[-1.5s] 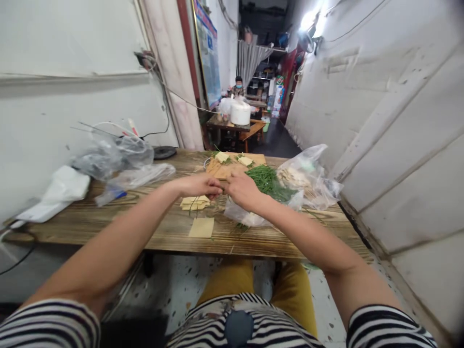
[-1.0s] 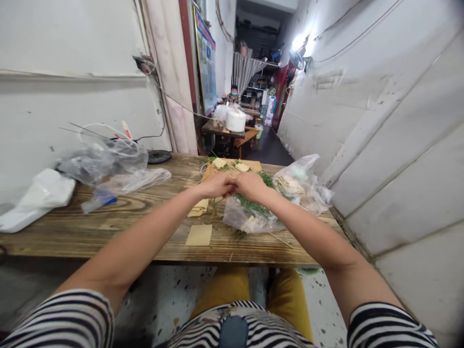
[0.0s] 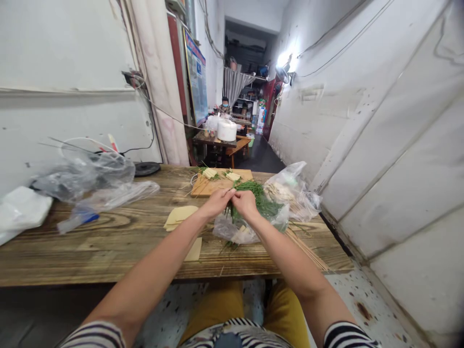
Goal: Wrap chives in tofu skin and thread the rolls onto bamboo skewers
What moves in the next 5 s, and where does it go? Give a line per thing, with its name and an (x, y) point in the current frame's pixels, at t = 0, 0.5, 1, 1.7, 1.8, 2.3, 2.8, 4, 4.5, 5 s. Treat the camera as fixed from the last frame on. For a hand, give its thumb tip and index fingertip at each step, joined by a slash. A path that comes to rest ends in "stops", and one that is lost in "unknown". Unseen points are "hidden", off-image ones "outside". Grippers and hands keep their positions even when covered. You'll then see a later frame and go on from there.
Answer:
tofu skin sheet: (194, 250) (194, 250) (194, 250) (194, 250) (194, 250) (194, 250) (194, 250) (189, 243) (188, 245) (183, 246)
small bunch of chives: (232, 201) (219, 207) (220, 205) (214, 209) (213, 209) (191, 231) (188, 238) (189, 250) (195, 254) (182, 254)
left hand: (236, 190)/(231, 199) (236, 196)/(226, 201) (228, 207)/(220, 210) (213, 202)/(220, 208) (212, 203)/(220, 210) (202, 223)/(194, 228) (187, 242)/(189, 240) (182, 257)/(188, 254) (182, 250)/(183, 254) (182, 251)/(183, 255)
right hand: (230, 194)/(228, 205) (228, 198)/(222, 192) (232, 205)/(232, 207) (218, 213)/(215, 220) (216, 215)/(212, 221) (199, 224)/(191, 216) (194, 244)/(193, 243) (191, 254)/(197, 256) (193, 251)/(195, 255) (188, 253)/(187, 253)

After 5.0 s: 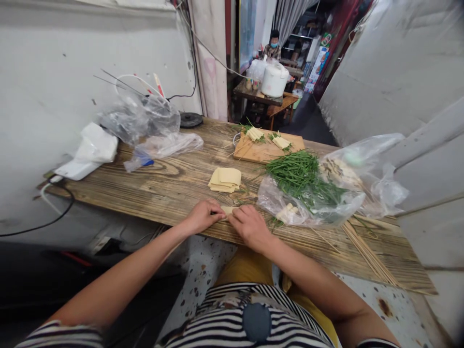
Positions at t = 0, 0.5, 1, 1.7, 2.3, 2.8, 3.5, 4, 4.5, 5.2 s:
tofu skin sheet: (227, 211) (225, 214) (228, 212) (229, 215) (230, 214) (230, 213) (230, 212) (230, 213) (231, 212) (237, 210)
small bunch of chives: (225, 217) (213, 214) hidden hidden hidden hidden hidden hidden hidden (242, 203)
left hand: (225, 215)/(225, 218) (213, 217)/(216, 212) (225, 221)/(228, 220) (225, 222)/(228, 221) (225, 219)/(227, 219) (225, 222)/(229, 222) (223, 220)/(228, 218) (224, 217)/(226, 218) (224, 216)/(229, 216) (226, 213)/(228, 211)
right hand: (232, 219)/(230, 218) (231, 225)/(232, 224) (229, 221)/(232, 223) (231, 220)/(233, 223) (229, 220)/(233, 223) (230, 218)/(231, 220) (230, 217)/(235, 222) (230, 219)/(231, 220) (229, 215)/(232, 217) (244, 224)/(240, 218)

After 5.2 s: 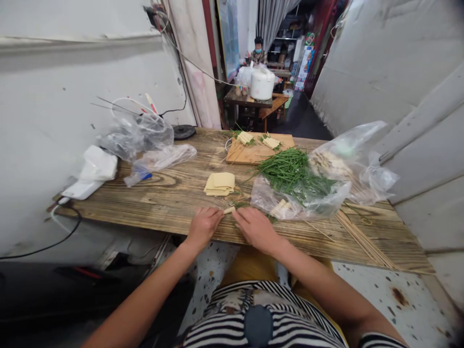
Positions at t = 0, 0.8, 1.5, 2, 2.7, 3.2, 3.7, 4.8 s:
tofu skin sheet: (228, 210) (240, 211) (241, 212) (242, 211) (242, 211) (242, 211) (242, 210) (239, 215)
small bunch of chives: (238, 205) (246, 204) (247, 206) (248, 206) (248, 205) stops
bamboo skewer with tofu rolls: (281, 209) (269, 227) (258, 229) (258, 230) (257, 231) (257, 230) (256, 228) (245, 218)
left hand: (223, 216)/(225, 214) (235, 215)/(234, 217) (236, 216)/(237, 219) (235, 216)/(238, 219) (235, 216)/(238, 217) (235, 215)/(238, 218) (235, 216)/(240, 218) (236, 216)/(242, 215)
right hand: (239, 223)/(235, 219) (301, 237)/(291, 234) (290, 243)/(280, 242) (290, 246)/(281, 247) (292, 246)/(280, 244) (291, 246)/(280, 244) (288, 242)/(278, 241) (272, 225)/(264, 226)

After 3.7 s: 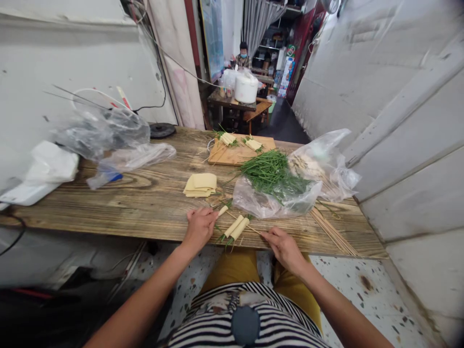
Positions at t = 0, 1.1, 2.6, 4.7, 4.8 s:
tofu skin sheet: (223, 210) (219, 215) (241, 211) stops
bamboo skewer with tofu rolls: (237, 227) (227, 218) (247, 212) stops
tofu skin sheet: hidden hidden (203, 174) (211, 221) (211, 221)
left hand: (215, 216)/(221, 218) (216, 216)/(223, 215) (198, 169)/(203, 171) (211, 213)/(220, 201) (221, 198)/(231, 186)
right hand: (267, 238)/(258, 238) (253, 223)/(246, 224) (208, 167)/(205, 168) (279, 147)/(278, 148) (282, 145)/(281, 146)

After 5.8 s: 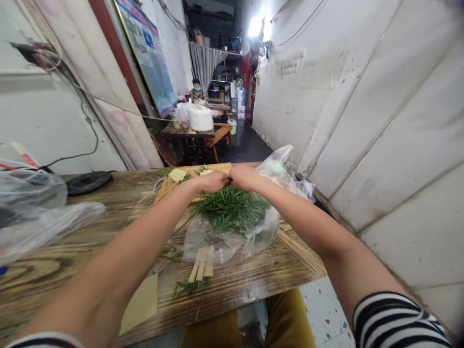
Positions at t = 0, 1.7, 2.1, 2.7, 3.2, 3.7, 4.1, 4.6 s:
small bunch of chives: (229, 181) (223, 194) (224, 197) (222, 195) (207, 209) (129, 281) (141, 290) (149, 296)
left hand: (230, 184)/(228, 187) (233, 190)/(225, 195) (230, 195)/(226, 203) (221, 182)/(224, 185) (210, 192)/(203, 199) (122, 294)/(130, 294) (130, 299)/(139, 287) (134, 311)/(146, 303)

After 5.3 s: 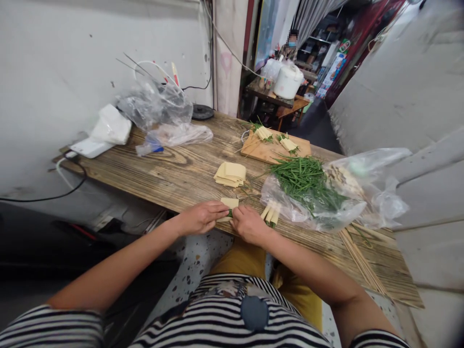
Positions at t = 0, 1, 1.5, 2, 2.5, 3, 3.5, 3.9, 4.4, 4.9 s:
left hand: (220, 221)/(232, 216) (226, 213)/(227, 213) (220, 212)/(227, 212) (218, 214)/(227, 212) (220, 215)/(227, 213) (218, 215)/(222, 211) (218, 220)/(226, 214) (222, 211)/(224, 214) stops
right hand: (228, 223)/(232, 222) (229, 213)/(232, 215) (233, 210)/(231, 212) (233, 209)/(231, 213) (229, 211)/(228, 214) (229, 216)/(231, 217) (229, 218)/(230, 219) (229, 213)/(230, 217) (230, 211)/(228, 211) (230, 210)/(233, 215)

